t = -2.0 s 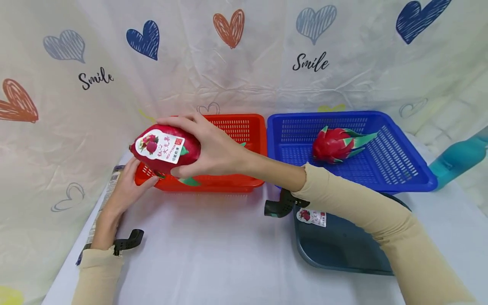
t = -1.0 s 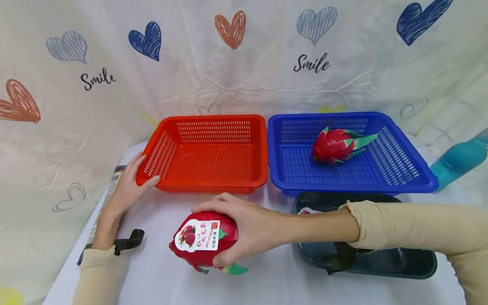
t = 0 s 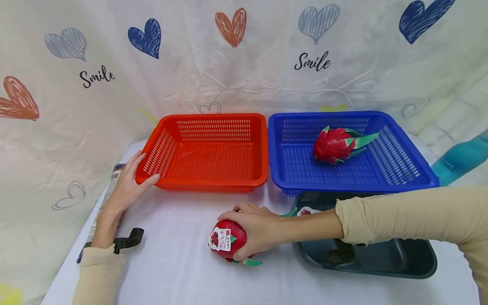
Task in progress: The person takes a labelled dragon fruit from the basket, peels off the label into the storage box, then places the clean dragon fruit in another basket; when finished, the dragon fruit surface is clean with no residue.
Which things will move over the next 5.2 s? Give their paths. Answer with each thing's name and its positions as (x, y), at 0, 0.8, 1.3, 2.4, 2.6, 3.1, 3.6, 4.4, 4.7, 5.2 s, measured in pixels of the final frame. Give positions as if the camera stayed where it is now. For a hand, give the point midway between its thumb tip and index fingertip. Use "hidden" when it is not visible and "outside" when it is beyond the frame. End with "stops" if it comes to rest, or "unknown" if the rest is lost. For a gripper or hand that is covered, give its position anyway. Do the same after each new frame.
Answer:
red dragon fruit: (233, 240) (232, 231) (232, 230) (233, 230) (232, 231) (234, 229) stops
white fruit label sticker: (220, 239) (220, 220) (221, 222) (220, 225) (220, 228) (222, 220) (220, 217) (222, 213) stops
left hand: (157, 163) (156, 163) (157, 163) (232, 218) (234, 225) stops
right hand: (232, 240) (231, 225) (234, 224) (240, 229) (243, 232) (245, 226) (244, 215) (229, 216) stops

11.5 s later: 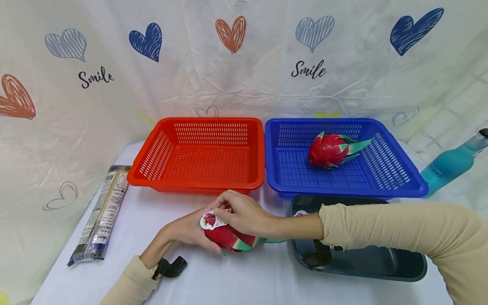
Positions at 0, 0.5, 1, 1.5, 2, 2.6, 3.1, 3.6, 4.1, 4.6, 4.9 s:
white fruit label sticker: (214, 219) (215, 222) (216, 225) (215, 221) (238, 231) (291, 221) (315, 235) (317, 248) stops
right hand: (221, 212) (222, 216) (223, 218) (221, 215) (245, 220) (298, 215) (319, 228) (322, 243) (321, 243) (321, 247) (321, 250)

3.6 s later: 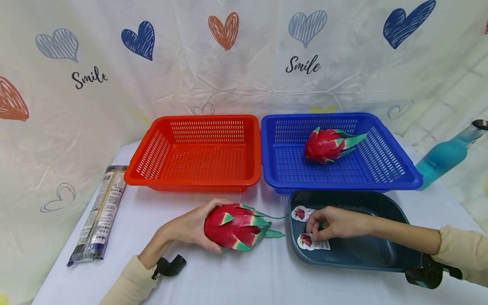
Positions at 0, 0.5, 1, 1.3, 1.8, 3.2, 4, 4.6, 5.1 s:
right hand: (319, 237) (317, 238) (317, 242) (318, 244) (318, 246) (335, 209) (398, 163) (403, 159) (404, 163)

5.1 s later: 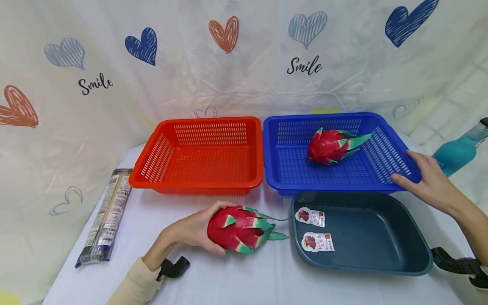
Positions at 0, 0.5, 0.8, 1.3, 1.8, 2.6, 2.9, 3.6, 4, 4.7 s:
red dragon fruit: (236, 229) (237, 228) (235, 226) (227, 223) (229, 205) (234, 198) (242, 204) (299, 170) (322, 153) (353, 142)
left hand: (238, 230) (241, 227) (241, 225) (231, 221) (229, 204) (233, 198) (242, 203) (303, 165) (328, 150) (363, 137)

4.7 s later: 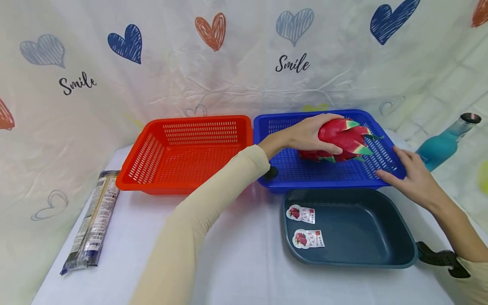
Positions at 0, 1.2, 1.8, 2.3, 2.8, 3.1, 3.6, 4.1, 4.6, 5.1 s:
red dragon fruit: (341, 140) (340, 145) (337, 159) (335, 163) (335, 166) (332, 167) stops
left hand: (350, 134) (348, 139) (348, 155) (347, 161) (345, 165) (343, 165) (342, 163) (343, 161) (337, 154) (333, 144)
right hand: (395, 159) (394, 159) (395, 159) (394, 158) (395, 159) (396, 160) (397, 160) (396, 160) (400, 157) (386, 149)

